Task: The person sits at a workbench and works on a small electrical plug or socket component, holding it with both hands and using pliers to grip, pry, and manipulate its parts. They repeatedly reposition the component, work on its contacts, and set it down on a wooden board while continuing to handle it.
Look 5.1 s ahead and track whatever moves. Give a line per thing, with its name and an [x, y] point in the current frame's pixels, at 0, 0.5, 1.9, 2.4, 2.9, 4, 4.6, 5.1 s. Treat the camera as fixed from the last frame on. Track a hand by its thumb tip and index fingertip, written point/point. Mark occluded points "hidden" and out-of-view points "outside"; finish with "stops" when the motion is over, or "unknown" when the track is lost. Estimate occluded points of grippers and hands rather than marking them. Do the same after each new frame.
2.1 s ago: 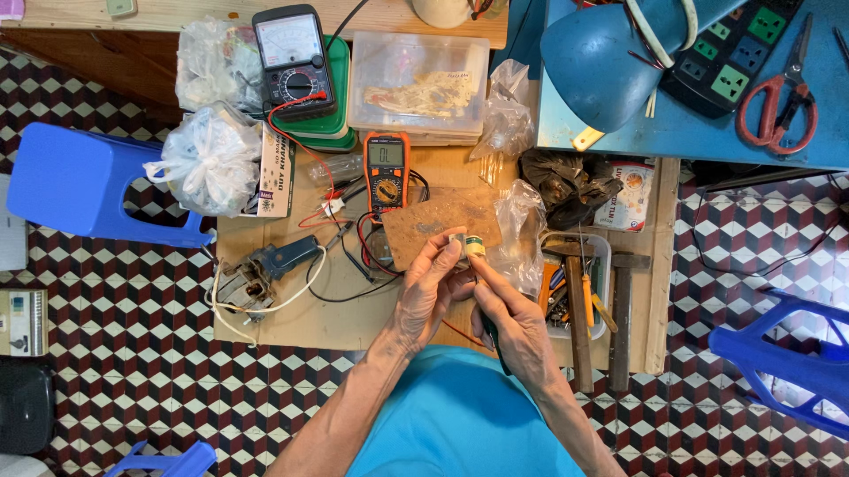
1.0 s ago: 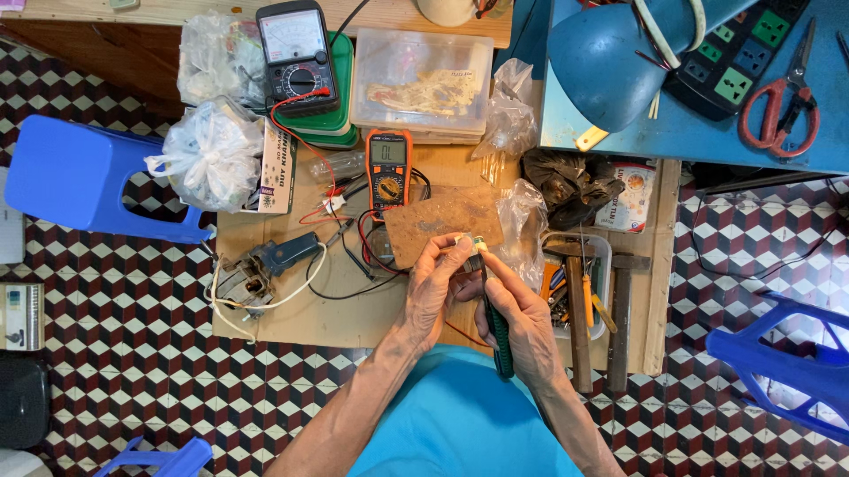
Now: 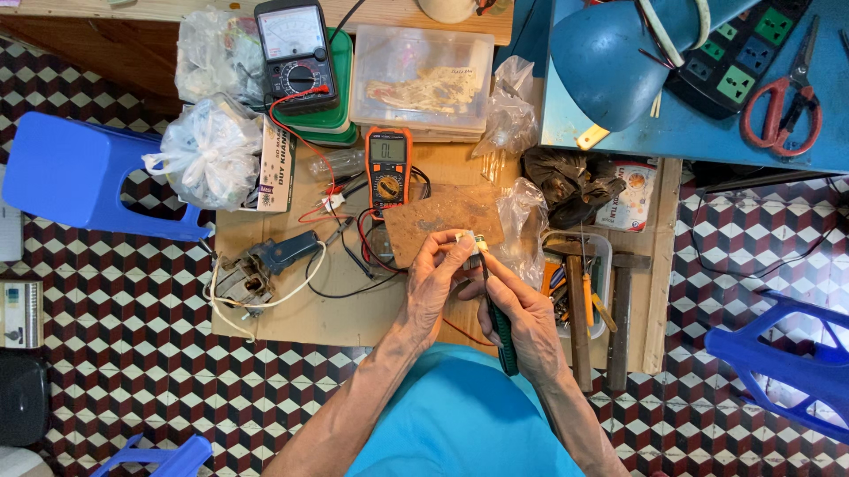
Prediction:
small yellow transformer with metal core: [474, 249] [473, 249] [474, 256] [434, 252] [452, 250] [467, 249] stops
green-handled pliers: [497, 317] [492, 316] [491, 306] [546, 310] [553, 301] [483, 304] [487, 300] [496, 296]
left hand: [463, 242]/[465, 235] [459, 242]/[468, 236] [453, 243]/[470, 247] [415, 239]/[431, 231] [435, 248]/[447, 234] [444, 245]/[463, 232] [445, 244]/[460, 230] [449, 242]/[466, 247]
right hand: [499, 283]/[484, 252] [489, 285]/[478, 255] [491, 290]/[486, 260] [545, 274]/[535, 257] [554, 263]/[541, 248] [481, 299]/[477, 264] [468, 297]/[474, 260] [474, 299]/[477, 267]

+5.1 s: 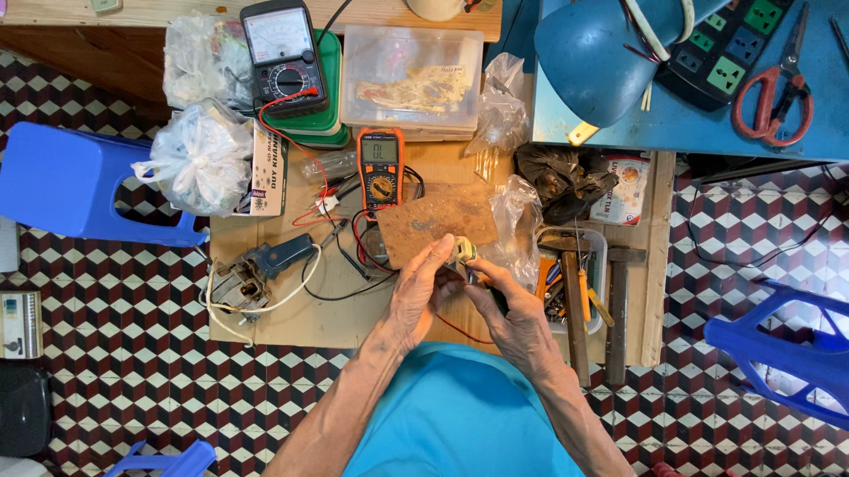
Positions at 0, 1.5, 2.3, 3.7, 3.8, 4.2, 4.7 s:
small yellow transformer with metal core: [460, 252] [454, 246] [453, 241] [474, 250] [473, 249] [467, 243] [436, 258]
green-handled pliers: [492, 294] [485, 314] [483, 314] [503, 316] [504, 314] [539, 328] [546, 269]
left hand: [444, 241]/[461, 246] [439, 248]/[449, 230] [442, 249]/[448, 225] [456, 232]/[477, 246] [455, 230]/[475, 242] [460, 233]/[463, 226] [416, 250]/[433, 243]
right hand: [470, 297]/[472, 266] [478, 280]/[464, 255] [476, 284]/[467, 256] [498, 286]/[490, 253] [500, 283]/[491, 251] [539, 297]/[527, 265] [541, 235]/[538, 218]

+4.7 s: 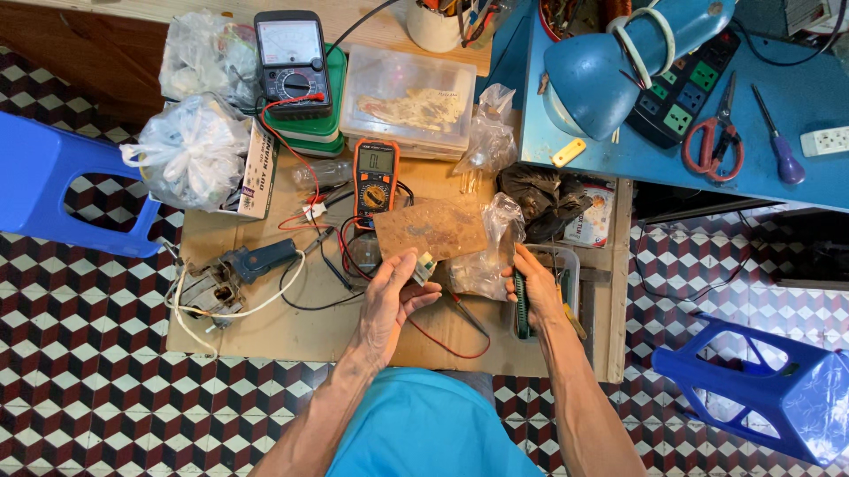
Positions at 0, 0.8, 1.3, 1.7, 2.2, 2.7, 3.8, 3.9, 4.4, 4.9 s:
small yellow transformer with metal core: [423, 268] [450, 263] [441, 253] [448, 255] [454, 259] stops
green-handled pliers: [520, 289] [463, 323] [461, 311] [462, 324] [470, 331] [470, 333] [466, 316] [466, 315] [457, 324] [462, 337]
left hand: [405, 258]/[420, 254] [425, 249]/[455, 248] [415, 235]/[450, 234] [429, 236]/[451, 239] [442, 240]/[457, 250] [443, 243]/[454, 266] [432, 246]/[456, 252] stops
right hand: [517, 255]/[513, 241] [464, 312]/[463, 272] [438, 308]/[449, 265] [463, 293]/[453, 264] [474, 296]/[464, 267] [473, 299]/[464, 268] [449, 307]/[462, 277] [451, 307]/[460, 274] [455, 309]/[454, 277] [460, 306]/[470, 262]

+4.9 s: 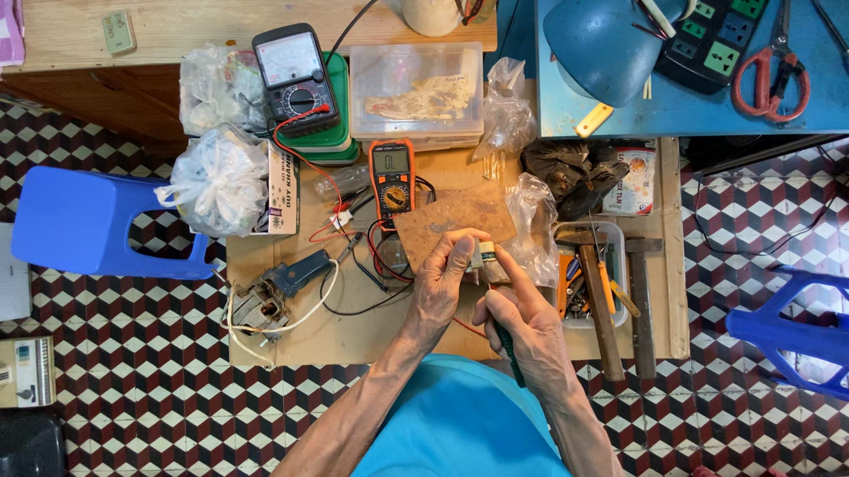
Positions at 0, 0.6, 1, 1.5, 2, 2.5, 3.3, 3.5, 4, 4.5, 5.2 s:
small yellow transformer with metal core: [483, 256] [479, 256] [479, 259] [478, 261] [475, 267] [476, 242] [479, 232] [475, 235] [474, 232] [447, 237] [450, 261]
green-handled pliers: [501, 330] [489, 309] [502, 308] [515, 336] [497, 318] [495, 280] [493, 272] [492, 276] [493, 286] [474, 275] [674, 292]
left hand: [464, 242]/[486, 242] [457, 244]/[476, 240] [457, 247]/[476, 244] [452, 253]/[479, 252] [447, 252]/[481, 255] [453, 230]/[479, 233] [458, 213]/[472, 233] [456, 213]/[469, 234] [453, 218]/[475, 226] [429, 230]/[446, 234] [440, 247]/[452, 253]
right hand: [494, 298]/[501, 250] [479, 298]/[492, 249] [477, 300]/[492, 256] [513, 301]/[527, 254] [467, 309]/[494, 248] [474, 273]/[489, 230] [481, 247]/[483, 222] [478, 243]/[479, 224] [481, 252]/[482, 224] [452, 269]/[461, 225] [658, 271]/[647, 271]

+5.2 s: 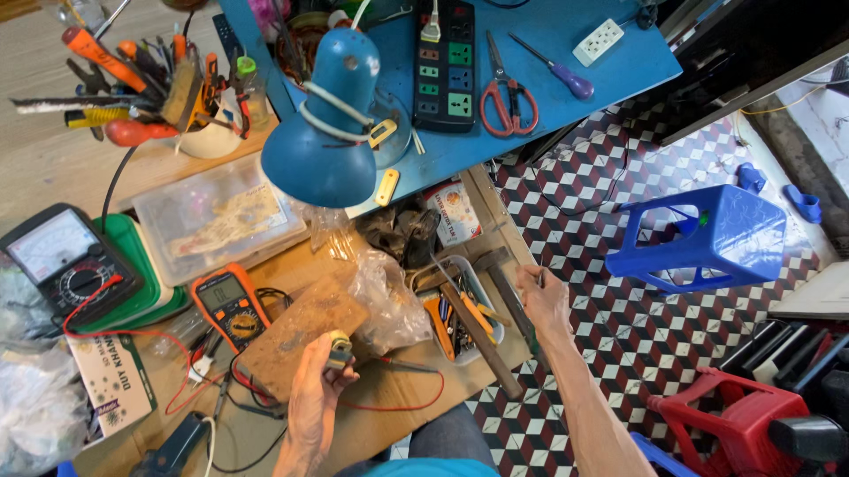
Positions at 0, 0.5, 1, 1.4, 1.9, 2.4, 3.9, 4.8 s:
small yellow transformer with metal core: [338, 351] [304, 391] [326, 345] [322, 359] [336, 325] [341, 331] [348, 326] [341, 321]
green-handled pliers: [540, 281] [504, 239] [513, 259] [424, 289] [473, 366] [432, 350] [397, 362] [401, 368]
left hand: [320, 344]/[337, 341] [285, 378]/[296, 367] [310, 346]/[320, 334] [315, 365]/[317, 346] [310, 337]/[329, 324] [307, 343]/[325, 301] [314, 331]/[344, 308] [332, 337]/[348, 312]
right hand: [519, 270]/[514, 272] [488, 234]/[507, 224] [491, 252]/[497, 252] [415, 291]/[416, 283] [464, 347]/[441, 353] [417, 320]/[392, 293] [373, 364]/[357, 318] [373, 343]/[359, 308]

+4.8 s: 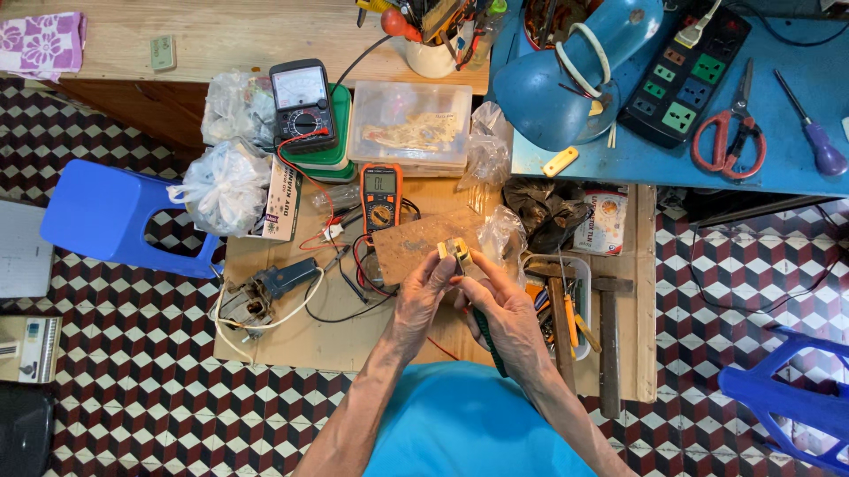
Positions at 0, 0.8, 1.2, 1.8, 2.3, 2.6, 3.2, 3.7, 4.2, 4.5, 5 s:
small yellow transformer with metal core: [455, 253] [450, 257] [451, 262] [448, 263] [446, 261] [458, 263] [441, 276] [414, 296] [426, 290] [420, 295] [437, 287]
green-handled pliers: [482, 321] [478, 326] [477, 304] [477, 307] [479, 301] [499, 325] [539, 321] [523, 304] [549, 284] [532, 270] [554, 271]
left hand: [444, 260]/[462, 251] [433, 261]/[454, 254] [430, 258]/[454, 261] [421, 251]/[450, 262] [426, 253]/[448, 270] [445, 255]/[452, 266] [429, 262]/[442, 271] [400, 285]/[413, 292] [414, 278]/[428, 288] [406, 282]/[421, 292] [423, 276]/[438, 280]
right hand: [473, 285]/[472, 254] [466, 287]/[467, 249] [456, 294]/[463, 250] [465, 293]/[463, 257] [460, 297]/[459, 260] [490, 292]/[476, 272] [540, 282]/[527, 264] [505, 256]/[497, 279] [527, 275]/[536, 281] [517, 258]/[530, 254] [539, 263]/[547, 263]

